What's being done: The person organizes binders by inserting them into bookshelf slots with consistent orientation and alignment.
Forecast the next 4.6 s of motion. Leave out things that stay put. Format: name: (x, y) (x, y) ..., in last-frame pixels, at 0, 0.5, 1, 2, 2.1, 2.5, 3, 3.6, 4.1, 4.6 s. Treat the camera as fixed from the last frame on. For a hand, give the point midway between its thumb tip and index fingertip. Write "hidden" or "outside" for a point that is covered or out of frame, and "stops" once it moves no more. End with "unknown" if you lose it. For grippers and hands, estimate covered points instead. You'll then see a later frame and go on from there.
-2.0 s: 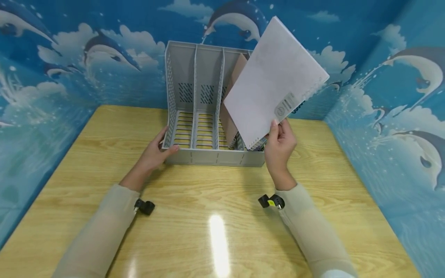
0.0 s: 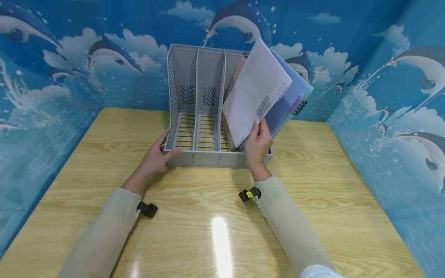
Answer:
white spiral notebook: (255, 93) (250, 95) (246, 97) (240, 101) stops
right hand: (256, 117) (253, 119) (248, 119) (242, 120) (241, 121) (240, 122) (241, 122) (242, 121) (246, 118) (254, 120)

